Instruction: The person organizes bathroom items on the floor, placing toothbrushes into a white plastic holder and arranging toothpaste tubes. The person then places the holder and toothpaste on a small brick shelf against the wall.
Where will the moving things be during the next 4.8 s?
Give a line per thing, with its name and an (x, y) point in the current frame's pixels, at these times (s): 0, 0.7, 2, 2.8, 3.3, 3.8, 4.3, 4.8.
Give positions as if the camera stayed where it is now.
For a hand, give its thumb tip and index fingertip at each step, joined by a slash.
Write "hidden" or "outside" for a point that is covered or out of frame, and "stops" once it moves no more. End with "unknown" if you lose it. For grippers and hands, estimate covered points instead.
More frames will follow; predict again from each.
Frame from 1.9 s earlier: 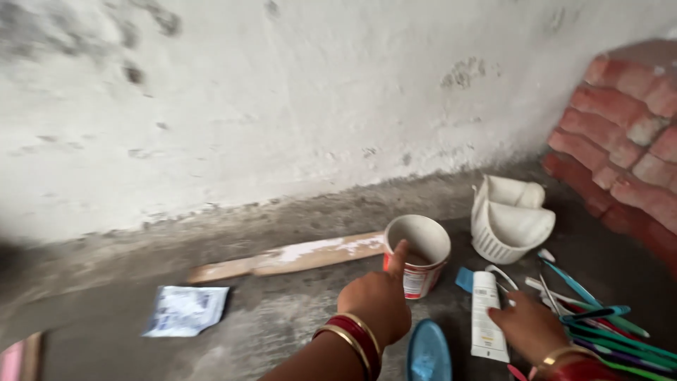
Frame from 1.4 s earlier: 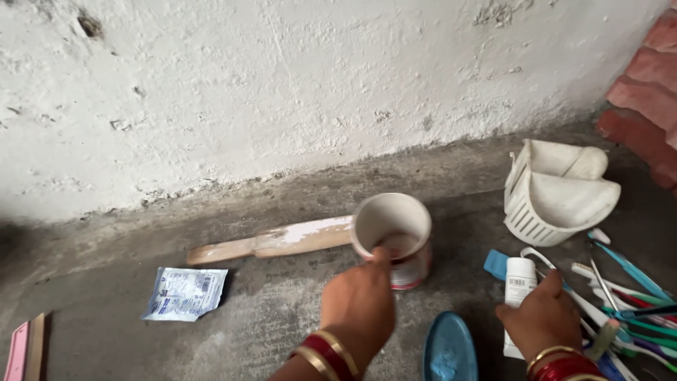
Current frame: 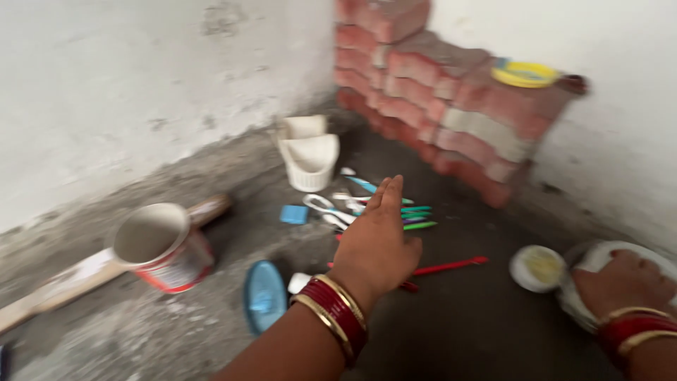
small white bucket: (619, 284) (672, 299) (238, 264) outside (52, 266) outside (57, 352) (57, 352)
left hand: (415, 240)/(393, 176) (663, 325)/(656, 251) (176, 256)/(138, 216) (23, 243)/(25, 262) outside outside (162, 263)/(163, 242) (269, 323)/(228, 268)
right hand: (584, 276)/(628, 258) (616, 322)/(639, 299) (285, 277)/(275, 259) (123, 282)/(105, 294) (91, 244)/(91, 252) outside (325, 234)/(316, 222) (311, 230)/(315, 211)

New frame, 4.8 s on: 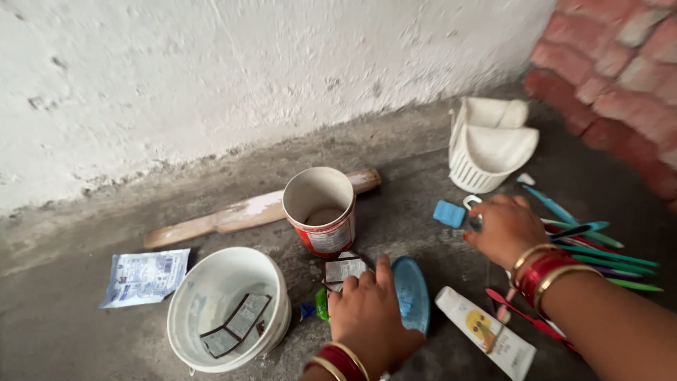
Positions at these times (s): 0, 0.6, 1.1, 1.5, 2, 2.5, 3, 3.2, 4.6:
blue soap bar: (449, 214) (440, 213) (446, 211) (429, 202) (393, 241) (403, 229) (419, 209) (441, 182) outside
blue oval soap dish: (411, 294) (412, 294) (415, 241) (404, 242) (394, 239) (405, 230) (419, 213) (439, 187) outside
left hand: (416, 338)/(376, 254) (431, 341)/(395, 249) (429, 283)/(385, 203) (415, 280)/(369, 210) (407, 272)/(351, 231) (415, 260)/(352, 230) (409, 248)/(385, 221) (415, 221)/(404, 202) outside
right hand: (466, 237)/(475, 214) (438, 232)/(445, 193) (446, 225)/(452, 188) (431, 223)/(424, 171) (402, 257)/(392, 192) (424, 233)/(418, 234) (439, 214)/(425, 209) (462, 191)/(446, 179) outside

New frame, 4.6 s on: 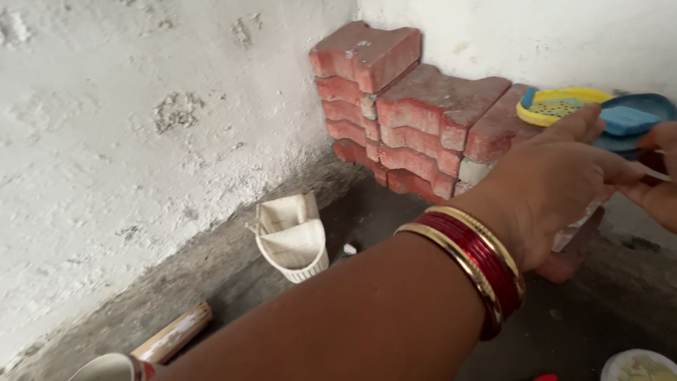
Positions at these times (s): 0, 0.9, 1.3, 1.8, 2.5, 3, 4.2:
blue soap bar: (628, 117) (625, 113) (610, 114) hidden hidden hidden hidden
blue oval soap dish: (633, 122) (630, 118) (606, 121) hidden hidden hidden hidden
white plastic toothbrush holder: (291, 237) (291, 237) (291, 237) (291, 237) (312, 228) (308, 254) (310, 343)
left hand: (624, 169)/(594, 110) (648, 184)/(615, 126) (495, 193)/(465, 138) (228, 269)/(230, 237) (179, 337)/(200, 310) (206, 364)/(217, 335) unknown
right hand: (619, 169)/(614, 159) (647, 141)/(641, 137) (545, 158)/(557, 146) (321, 229)/(321, 218) (291, 284)/(300, 240) (263, 333)/(276, 287) outside/(334, 336)

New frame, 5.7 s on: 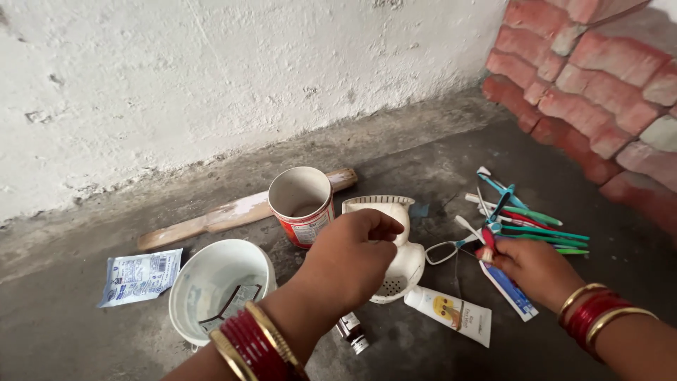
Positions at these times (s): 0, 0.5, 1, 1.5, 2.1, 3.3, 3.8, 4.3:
red and black toothbrush: (488, 241) (498, 242) (445, 182) (386, 240) (348, 209) stops
green and pink toothbrush: hidden (406, 326) (515, 363) stops
white and pale blue toothbrush: (471, 231) (471, 231) (471, 231) (471, 231) (471, 231) (487, 246) (506, 203) (409, 188)
left hand: (387, 248)/(396, 232) (394, 253)/(402, 233) (353, 234)/(362, 194) (336, 242)/(341, 200) (401, 266)/(409, 203) (387, 257)/(397, 241) (387, 224)/(390, 192) (382, 224)/(379, 175)
right hand: (485, 258)/(484, 257) (483, 229)/(480, 221) (433, 183)/(440, 163) (394, 241)/(390, 229) (473, 214)/(468, 201) (491, 273)/(487, 257) (501, 201)/(547, 170) (400, 197)/(418, 143)

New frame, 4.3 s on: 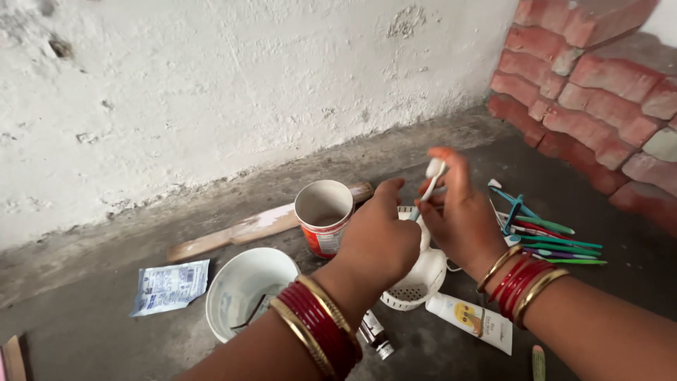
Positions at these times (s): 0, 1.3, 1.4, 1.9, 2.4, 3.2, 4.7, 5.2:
white and pale blue toothbrush: (426, 192) (400, 205) stops
white and blue tongue cleaner: hidden (485, 262) (486, 268) (491, 243) (444, 181) hidden (390, 214) (390, 214)
blue and black toothbrush: (512, 215) (512, 215) (512, 215) (512, 215) (512, 215) (512, 215) hidden (472, 186)
left hand: (402, 225)/(397, 180) (373, 228)/(360, 197) (373, 229)/(359, 197) (379, 218)/(366, 182) (384, 207)/(369, 167) (434, 221)/(420, 185) (396, 226)/(389, 192) (398, 217)/(385, 180)
right hand: (417, 201)/(433, 150) (488, 265)/(473, 253) (493, 267)/(476, 254) (507, 241)/(494, 230) (475, 162)/(467, 161) (499, 193)/(495, 193) (481, 232)/(479, 232) (516, 145)/(508, 144)

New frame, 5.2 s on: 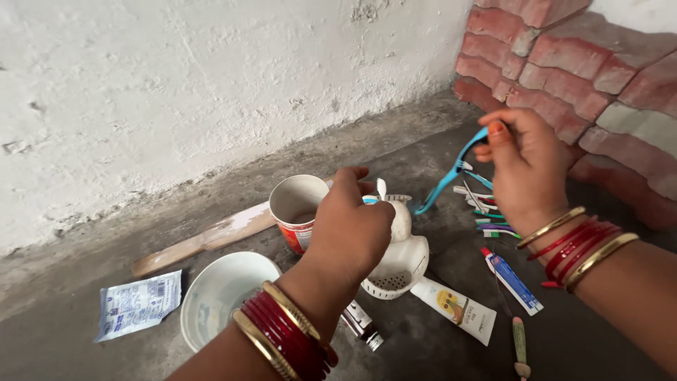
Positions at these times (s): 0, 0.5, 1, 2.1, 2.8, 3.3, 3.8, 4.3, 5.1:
white plastic toothbrush holder: (395, 249) (395, 249) (395, 249) (395, 249) (395, 249) (395, 249) (395, 249) (384, 250) (408, 255)
blue and black toothbrush: (453, 170) (373, 223) hidden hidden hidden hidden hidden (407, 243) (407, 243)
red and white toothbrush: (497, 201) (497, 201) (497, 201) (497, 201) (497, 201) (473, 206) (471, 150) (379, 197) (398, 223)
left hand: (379, 208)/(363, 170) (347, 203)/(338, 169) (404, 210)/(381, 180) (467, 228)/(455, 186) (435, 245)/(427, 208) (431, 234)/(421, 199) (401, 231)/(390, 196) (373, 288)/(360, 245) (395, 264)/(385, 249)
right hand: (493, 125)/(485, 124) (375, 219)/(371, 211) (410, 235)/(397, 217) (506, 218)/(504, 209) (503, 220)/(501, 214) (498, 220)/(494, 217) (474, 160)/(479, 130) (386, 186)/(376, 162) (442, 229)/(426, 186)

